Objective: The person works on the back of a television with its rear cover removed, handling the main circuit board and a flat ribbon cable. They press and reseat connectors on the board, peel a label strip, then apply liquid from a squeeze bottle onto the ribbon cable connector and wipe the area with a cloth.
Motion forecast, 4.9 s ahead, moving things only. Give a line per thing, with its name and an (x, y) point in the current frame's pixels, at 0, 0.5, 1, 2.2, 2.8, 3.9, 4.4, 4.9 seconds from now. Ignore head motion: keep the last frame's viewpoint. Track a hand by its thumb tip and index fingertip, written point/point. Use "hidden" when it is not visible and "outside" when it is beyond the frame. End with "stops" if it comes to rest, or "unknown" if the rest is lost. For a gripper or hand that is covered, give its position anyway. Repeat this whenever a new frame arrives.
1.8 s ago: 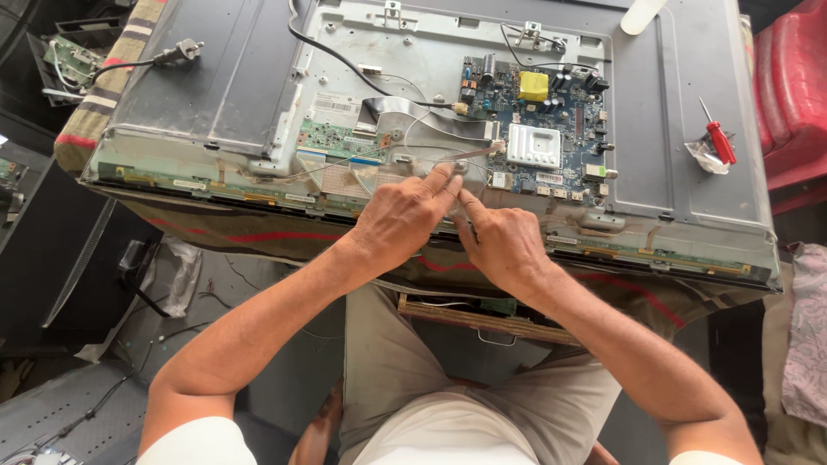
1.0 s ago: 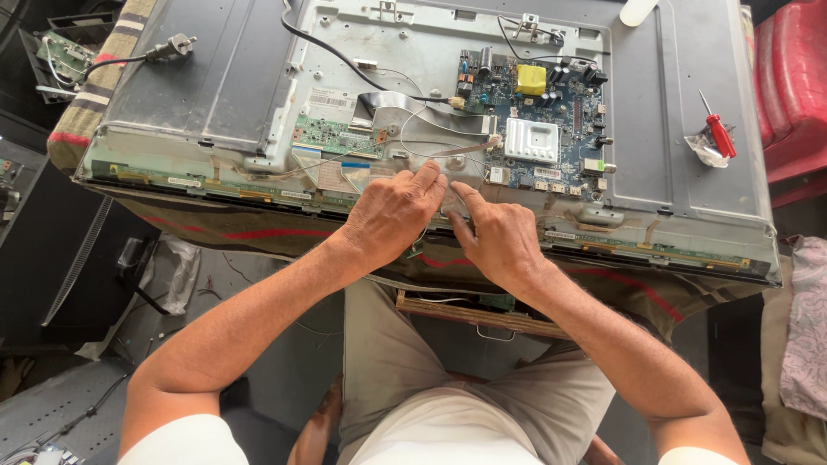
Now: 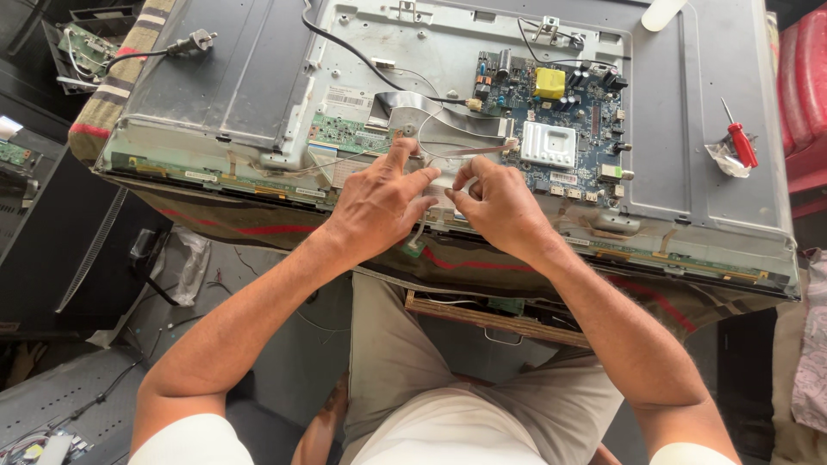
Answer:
white flat ribbon cable: (441, 189) (453, 183) (487, 211) (483, 143) (533, 141) (544, 147) (540, 147) (547, 153)
small green circuit board on a wire: (411, 248) (421, 258) (431, 267) (399, 224) stops
left hand: (427, 200)/(431, 174) (417, 162)/(428, 148) (446, 182)/(424, 166) (525, 175)/(514, 213) (568, 176)/(551, 208) (578, 190)/(563, 221) (575, 189)/(563, 218) (583, 197)/(559, 229)
right hand: (451, 194)/(462, 190) (490, 182)/(488, 168) (537, 233)/(532, 216) (563, 192)/(573, 167) (631, 167)/(586, 183) (646, 161)/(607, 199) (657, 170)/(620, 196) (608, 181)/(593, 199)

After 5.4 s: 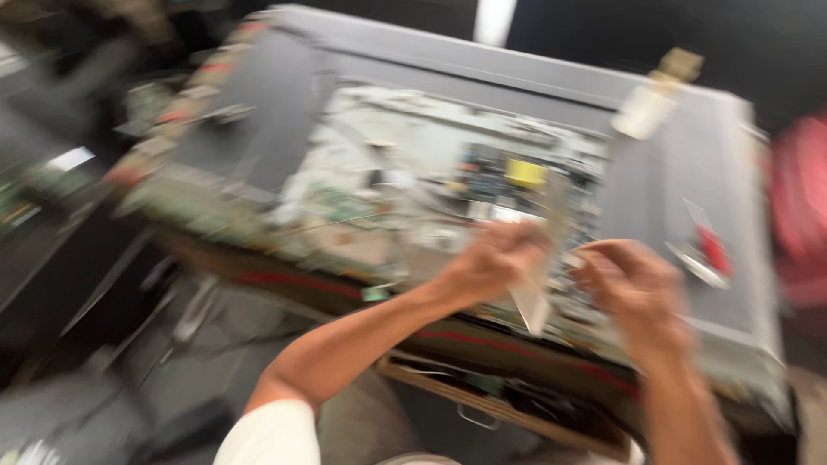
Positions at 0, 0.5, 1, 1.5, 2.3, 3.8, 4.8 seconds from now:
white flat ribbon cable: (543, 252) (524, 243) (564, 157) (566, 216) (582, 224) (597, 240) (743, 222)
left hand: (538, 255)/(553, 253) (558, 218)/(558, 223) (573, 192)/(587, 200) (639, 240)/(636, 267) (646, 259)/(639, 283) (659, 296)/(636, 312) outside/(809, 330)
right hand: (589, 257)/(580, 252) (524, 168)/(517, 167) (601, 146)/(592, 153) (721, 196)/(686, 229) (698, 234)/(655, 258) (674, 267)/(663, 291) outside/(815, 294)

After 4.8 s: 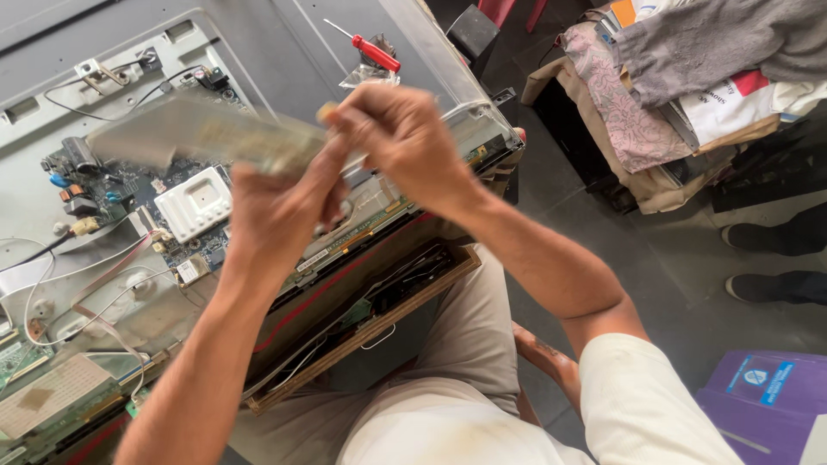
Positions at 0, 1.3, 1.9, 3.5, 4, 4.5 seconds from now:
white flat ribbon cable: (213, 136) (405, 26) (381, 62) (441, 22) outside (293, 345)
grey cloth: (717, 45) (717, 45) (736, 54) hidden (539, 187) (539, 187)
left hand: (340, 144)/(348, 165) (457, 81)/(448, 95) (438, 112)/(433, 111) (490, 68)/(476, 90) (620, 79)/(622, 31) (434, 390)/(438, 359)
right hand: (338, 119)/(335, 130) (614, 68)/(616, 36) (631, 51)/(656, 36) unknown

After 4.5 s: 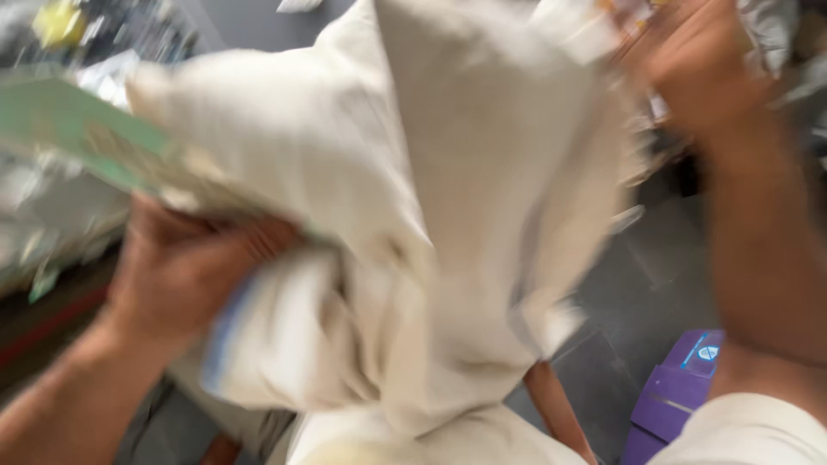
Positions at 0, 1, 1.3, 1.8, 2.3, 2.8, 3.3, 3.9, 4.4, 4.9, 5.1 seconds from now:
white flat ribbon cable: (123, 149) outside outside (133, 218) (222, 143) (256, 91) (225, 116) (206, 97) (248, 67) (271, 58) (265, 37)
white cloth with blue stripe: (413, 232) (283, 379) (261, 367) (244, 205) (244, 121) (262, 182) (283, 193) (236, 173) (213, 141) (253, 147) (261, 153)
left hand: (290, 237)/(298, 210) outside (61, 350)/(61, 322) (221, 197)/(237, 193) (293, 124)/(274, 94) (294, 91)/(215, 32) (268, 145)/(229, 146) (281, 132)/(281, 88) (320, 90)/(325, 48) (321, 107)/(324, 72) (326, 97)/(327, 61)
right hand: (560, 73)/(561, 50) (423, 280)/(429, 270) (463, 222)/(464, 217) (491, 188)/(470, 181) (373, 120)/(372, 100) (339, 107)/(308, 84) (335, 108)/(306, 84) (361, 73)/(335, 48) (406, 42)/(392, 22) (396, 55)/(379, 41) (395, 57)/(378, 43)

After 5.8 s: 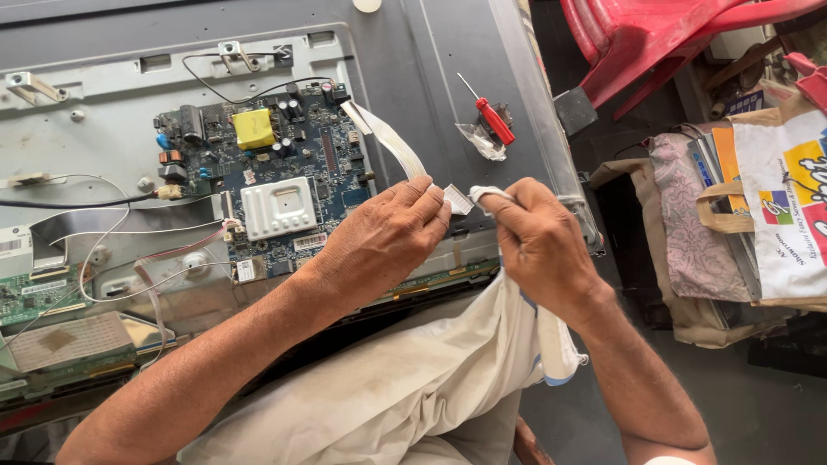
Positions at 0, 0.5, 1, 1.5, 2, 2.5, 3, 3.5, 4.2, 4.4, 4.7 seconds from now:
white flat ribbon cable: (403, 155) (396, 149) (399, 154) (394, 151) (396, 150) (396, 152) (400, 153) (438, 144) (431, 134) stops
small plastic squeeze bottle: (367, 5) (367, 5) (367, 5) (367, 5) (367, 5) (367, 5) (413, 7) (563, 178) (554, 158) stops
red screwdriver with a clump of screws and wrapper: (492, 121) (492, 121) (492, 121) (488, 117) (471, 45) (470, 58) stops
white cloth with blue stripe: (401, 375) (387, 377) (408, 400) (422, 378) stops
left hand: (420, 232)/(442, 199) (420, 230)/(437, 204) (423, 223)/(443, 197) (423, 221)/(434, 201) (423, 218)/(431, 208) (426, 223)/(432, 210) (427, 227)/(443, 196) (449, 218)/(467, 194) (433, 207)/(454, 197) stops
right hand: (498, 219)/(480, 198) (487, 217)/(462, 194) (559, 306)/(568, 299) (477, 151)/(490, 93) (453, 72)/(474, 30) outside (448, 23)/outside (561, 196)/(568, 151) (567, 175)/(547, 139) stops

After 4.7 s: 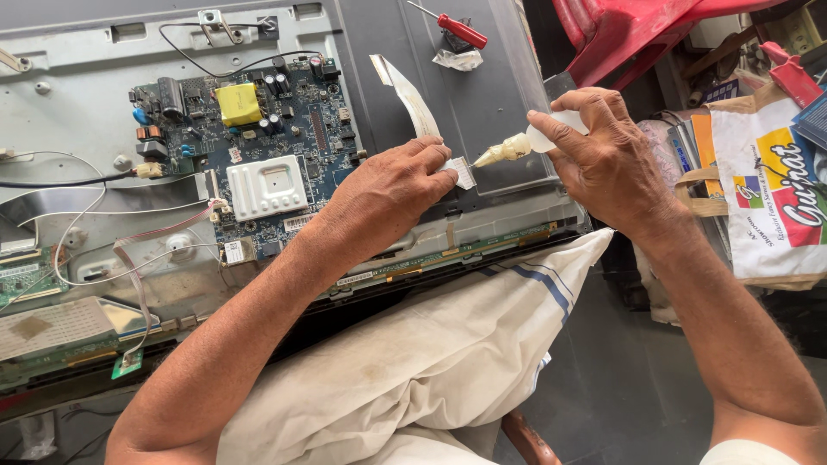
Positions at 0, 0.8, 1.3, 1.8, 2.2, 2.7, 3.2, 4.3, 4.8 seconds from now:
small plastic squeeze bottle: (536, 137) (534, 138) (532, 135) (535, 140) (537, 144) (538, 143) (533, 135) (537, 109) (525, 96)
right hand: (554, 153)/(530, 119) (555, 151)/(528, 118) (553, 146)/(525, 113) (555, 154)/(526, 120) (556, 158)/(528, 126) (557, 158)/(530, 124) (549, 149)/(524, 114) (535, 132)/(543, 90) (501, 110)/(531, 81)

